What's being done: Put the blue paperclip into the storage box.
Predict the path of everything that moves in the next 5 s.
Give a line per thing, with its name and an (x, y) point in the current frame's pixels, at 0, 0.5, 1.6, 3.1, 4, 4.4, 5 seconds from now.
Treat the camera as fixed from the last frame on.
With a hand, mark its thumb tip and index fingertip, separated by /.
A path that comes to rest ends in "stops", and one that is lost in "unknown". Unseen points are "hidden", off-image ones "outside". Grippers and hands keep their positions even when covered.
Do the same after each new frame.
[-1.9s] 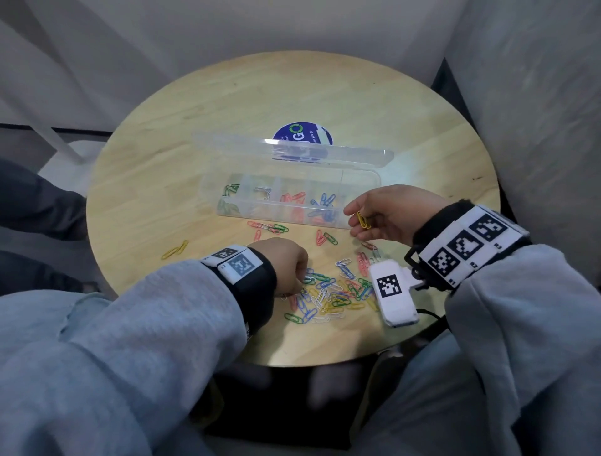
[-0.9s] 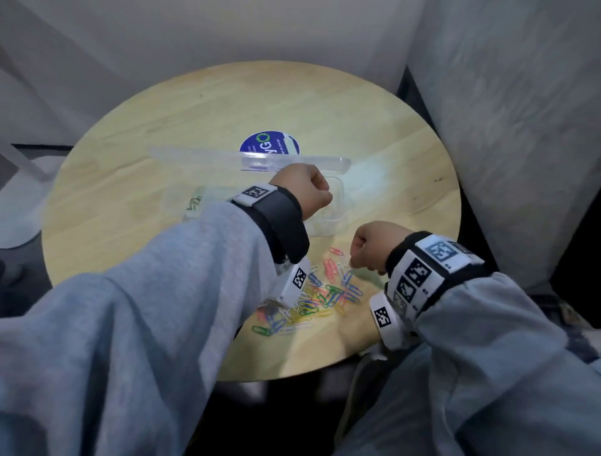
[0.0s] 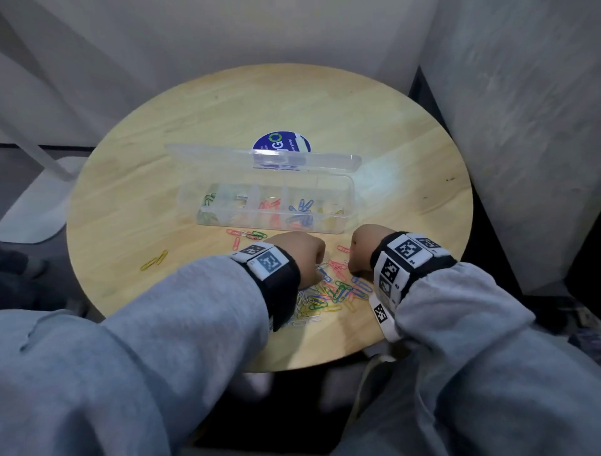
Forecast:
few white paperclips: hidden hidden (336, 238) hidden hidden hidden (321, 271)
left hand: (322, 270)/(320, 256) (320, 268)/(322, 263) (307, 270)/(309, 265) (247, 263)/(245, 266) (255, 298)/(262, 291) (257, 293)/(257, 290) (238, 249)/(225, 243)
right hand: (351, 265)/(357, 264) (352, 266)/(352, 263) (341, 253)/(332, 249) (307, 278)/(310, 272) (300, 294)/(314, 287) (310, 289)/(312, 292) (314, 261)/(306, 257)

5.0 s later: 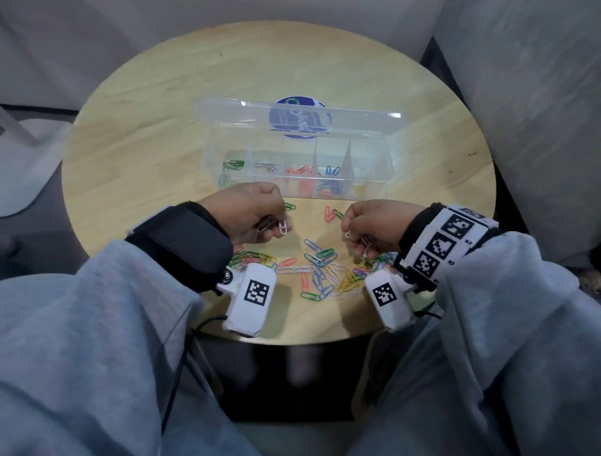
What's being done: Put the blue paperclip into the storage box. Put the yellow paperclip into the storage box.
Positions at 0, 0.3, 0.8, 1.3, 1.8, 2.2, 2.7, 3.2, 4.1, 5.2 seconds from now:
bunch of white paperclips: (269, 225) (269, 223) hidden hidden hidden (270, 225) (268, 219) (242, 174) (267, 168) (267, 168)
few white paperclips: (362, 242) (358, 242) (351, 243) (352, 241) (353, 240) (358, 225) (354, 224) (331, 198) hidden hidden
left hand: (278, 218)/(272, 210) (288, 211)/(292, 213) (298, 264)/(306, 264) (310, 267)/(308, 260) (304, 268)/(302, 268) (283, 215)/(282, 210) (284, 186)/(292, 194) (234, 134)/(257, 144) (243, 121)/(272, 117) (289, 258)/(284, 256)
right hand: (353, 233)/(348, 228) (349, 249)/(342, 252) (332, 273)/(346, 259) (341, 264)/(345, 250) (353, 258)/(351, 257) (353, 241)/(356, 239) (351, 217)/(343, 218) (335, 199)/(320, 192) (335, 217)/(319, 206) (340, 223)/(323, 209)

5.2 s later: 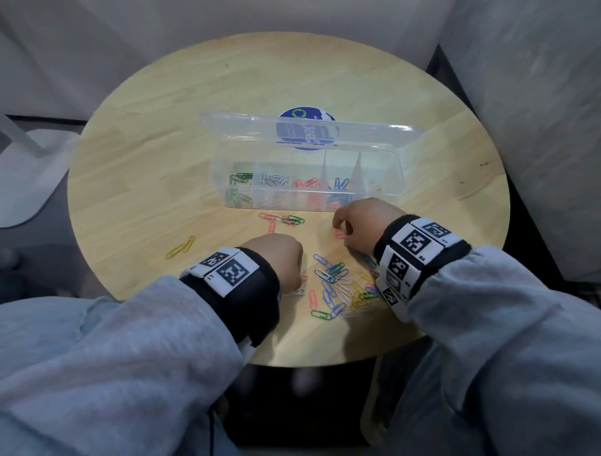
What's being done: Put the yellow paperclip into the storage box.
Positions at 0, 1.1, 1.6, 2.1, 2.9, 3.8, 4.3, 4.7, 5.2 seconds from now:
left hand: (298, 274)/(293, 271) (321, 298)/(307, 288) (311, 286)/(307, 289) (305, 233)/(314, 222) (300, 227)/(313, 226) (372, 253)/(375, 242) (363, 253)/(363, 247) (357, 263)/(349, 256) (346, 267)/(347, 257)
right hand: (350, 237)/(332, 222) (355, 257)/(353, 255) (366, 223)/(366, 223) (393, 254)/(391, 248) (379, 258)/(380, 255) (417, 233)/(424, 236) (399, 234)/(396, 231) (389, 241)/(396, 239) (406, 239)/(410, 235)

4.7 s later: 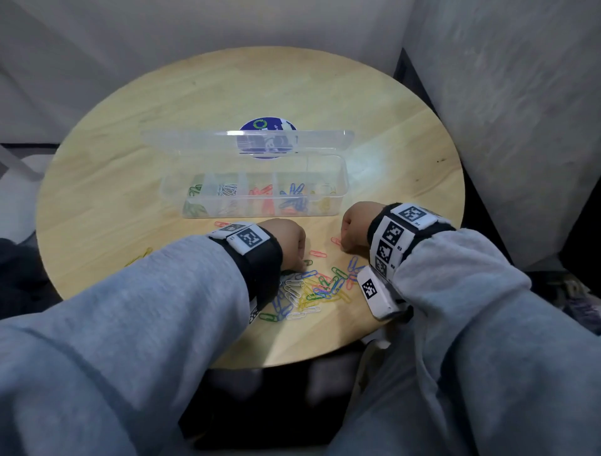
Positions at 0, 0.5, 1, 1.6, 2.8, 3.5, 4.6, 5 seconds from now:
bunch of red paperclips: hidden (345, 233) (347, 254) (350, 280) hidden (336, 246) (333, 240) (332, 237)
left hand: (306, 265)/(300, 259) (296, 269)/(292, 259) (309, 251)/(306, 260) (329, 283)/(322, 270) (304, 267)/(306, 266) (295, 258)/(295, 257) (267, 225)/(277, 230) (313, 262)/(322, 263)
right hand: (340, 242)/(350, 239) (351, 238)/(351, 234) (359, 251)/(357, 260) (350, 281)/(365, 264) (346, 265)/(345, 258) (338, 250)/(344, 245) (315, 250)/(320, 248) (332, 239)/(339, 236)

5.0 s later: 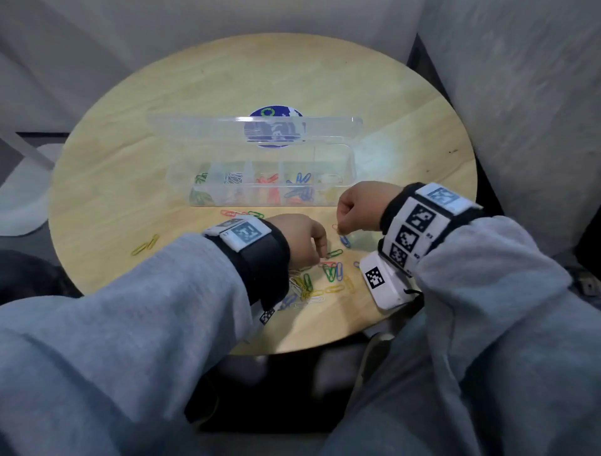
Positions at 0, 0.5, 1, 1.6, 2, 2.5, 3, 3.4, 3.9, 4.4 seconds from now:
bunch of red paperclips: hidden hidden (315, 245) (276, 219) (250, 202) (251, 195) (261, 184) stops
bunch of red paperclips: (336, 228) (355, 218) (344, 206) (254, 159) (252, 175) stops
left hand: (317, 252)/(326, 254) (329, 266)/(319, 260) (313, 249)/(303, 245) (244, 208)/(248, 198) (252, 205)/(247, 200) (250, 200)/(234, 192) (278, 154)/(269, 149) (209, 170)/(187, 154) (202, 201)/(172, 182) (203, 209)/(183, 168)
right hand: (337, 229)/(344, 226) (347, 221)/(359, 217) (341, 213)/(339, 208) (277, 161)/(261, 158) (284, 163)/(260, 147) (303, 187)/(294, 173) (310, 187)/(302, 187) (319, 190)/(311, 194) (298, 197)/(282, 183) (305, 212)/(291, 202)

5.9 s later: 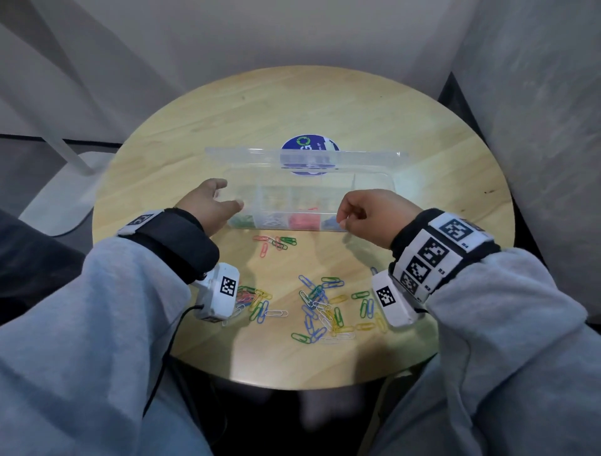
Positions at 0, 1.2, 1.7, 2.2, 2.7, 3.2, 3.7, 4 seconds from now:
green paperclips: (287, 241) (287, 241) (287, 241) (287, 241) (292, 250) (294, 262) (282, 270) (256, 264)
green paperclip: (360, 294) (360, 294) (360, 294) (360, 294) (357, 301) (371, 268) hidden hidden
left hand: (242, 199)/(224, 180) (274, 253)/(271, 253) (268, 241)/(281, 243) (277, 241)/(291, 229) (286, 246)/(284, 243) (288, 263)/(283, 261) (286, 259)/(285, 264) (252, 258)/(254, 260)
right hand: (346, 218)/(337, 223) (337, 275)/(332, 276) (338, 252)/(333, 259) (389, 271)/(383, 269) (364, 294)/(356, 293) (372, 274)/(378, 270) (383, 265)/(377, 272) (359, 299)/(360, 296)

